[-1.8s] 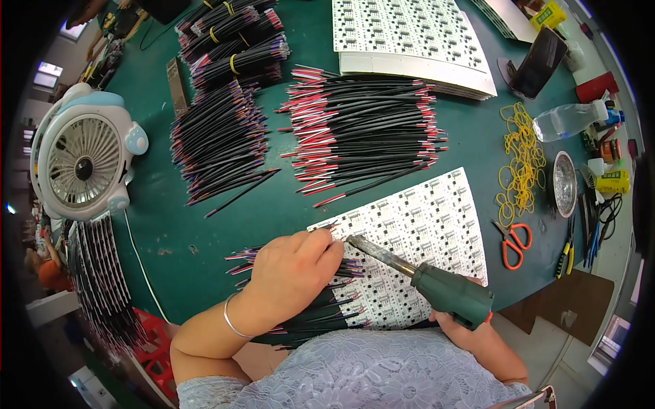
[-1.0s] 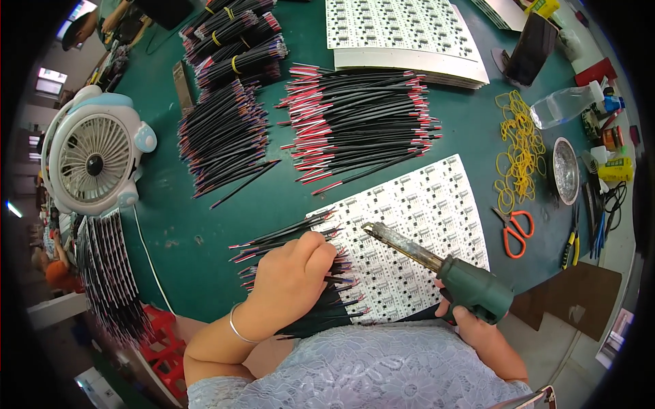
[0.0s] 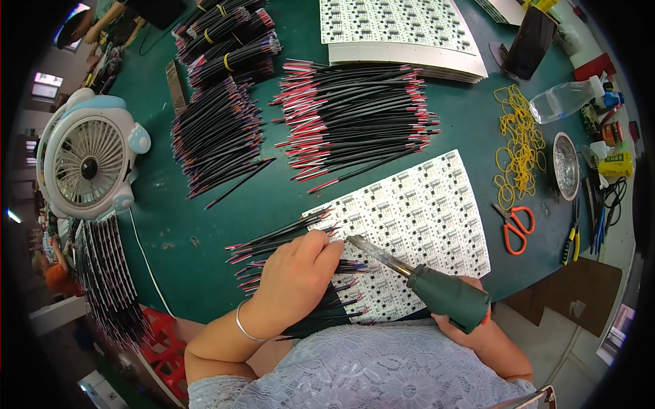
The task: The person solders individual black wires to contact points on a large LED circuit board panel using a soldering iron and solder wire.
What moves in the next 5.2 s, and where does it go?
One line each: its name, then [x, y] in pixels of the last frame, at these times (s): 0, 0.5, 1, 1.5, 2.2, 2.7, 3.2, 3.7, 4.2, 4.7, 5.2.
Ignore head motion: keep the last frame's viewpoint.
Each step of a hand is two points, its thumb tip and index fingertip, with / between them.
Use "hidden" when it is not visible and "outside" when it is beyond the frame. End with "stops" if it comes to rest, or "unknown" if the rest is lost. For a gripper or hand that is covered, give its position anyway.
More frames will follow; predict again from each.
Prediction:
green soldering gun: [437, 289] [445, 289] [451, 292] [465, 290] [446, 299] [441, 300] [451, 301] [442, 304] [474, 304] [452, 319] [441, 319]
handful of black wires: [300, 271] [300, 274] [303, 275] [298, 278] [306, 282] [306, 281] [306, 284] [308, 283] [303, 289] [309, 299] [308, 297]
left hand: [325, 263]/[338, 247] [327, 262]/[337, 248] [329, 265]/[338, 249] [329, 280]/[333, 266] [332, 277]/[343, 264] [334, 276]/[337, 267] [334, 277]/[342, 265] [333, 280]/[341, 267] [329, 289]/[339, 270] [339, 288]/[346, 277] [339, 288]/[347, 277]
right hand: [436, 305]/[433, 288] [440, 306]/[436, 293] [440, 312]/[437, 291] [448, 315]/[446, 290] [442, 316]/[437, 302] [433, 322]/[435, 306] [442, 319]/[441, 300] [439, 320]/[439, 301] [458, 330]/[456, 297] [439, 336]/[435, 313] [432, 331]/[430, 316]

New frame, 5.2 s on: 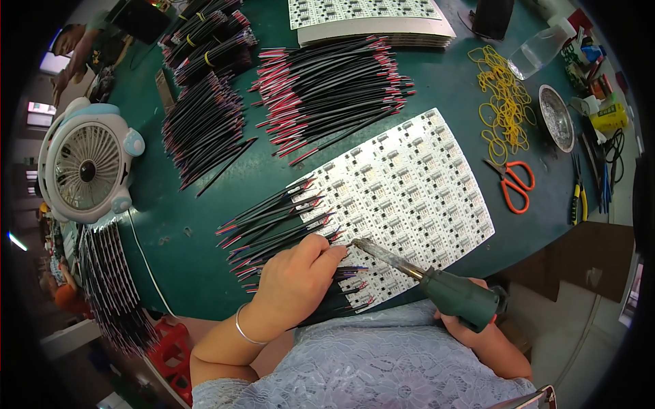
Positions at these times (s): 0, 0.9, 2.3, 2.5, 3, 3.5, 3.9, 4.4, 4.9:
green soldering gun: [448, 292] [454, 293] [460, 300] [455, 300] [464, 303] [455, 303] [451, 307] [487, 259] [454, 302]
handful of black wires: [301, 276] [304, 279] [306, 290] stops
left hand: [333, 265]/[339, 252] [331, 268]/[341, 253] [338, 283]/[349, 265] [334, 282]/[349, 266] [339, 281]/[343, 271] [340, 283]/[350, 269] [342, 283]/[344, 275] [342, 284]/[347, 272] [344, 282]/[351, 268]
right hand: [440, 308]/[435, 291] [440, 313]/[441, 291] [446, 328]/[446, 304] [445, 320]/[445, 303] [447, 321]/[444, 304] [444, 324]/[442, 308] [445, 326]/[443, 312] [475, 294]/[455, 262] [447, 318]/[444, 304]

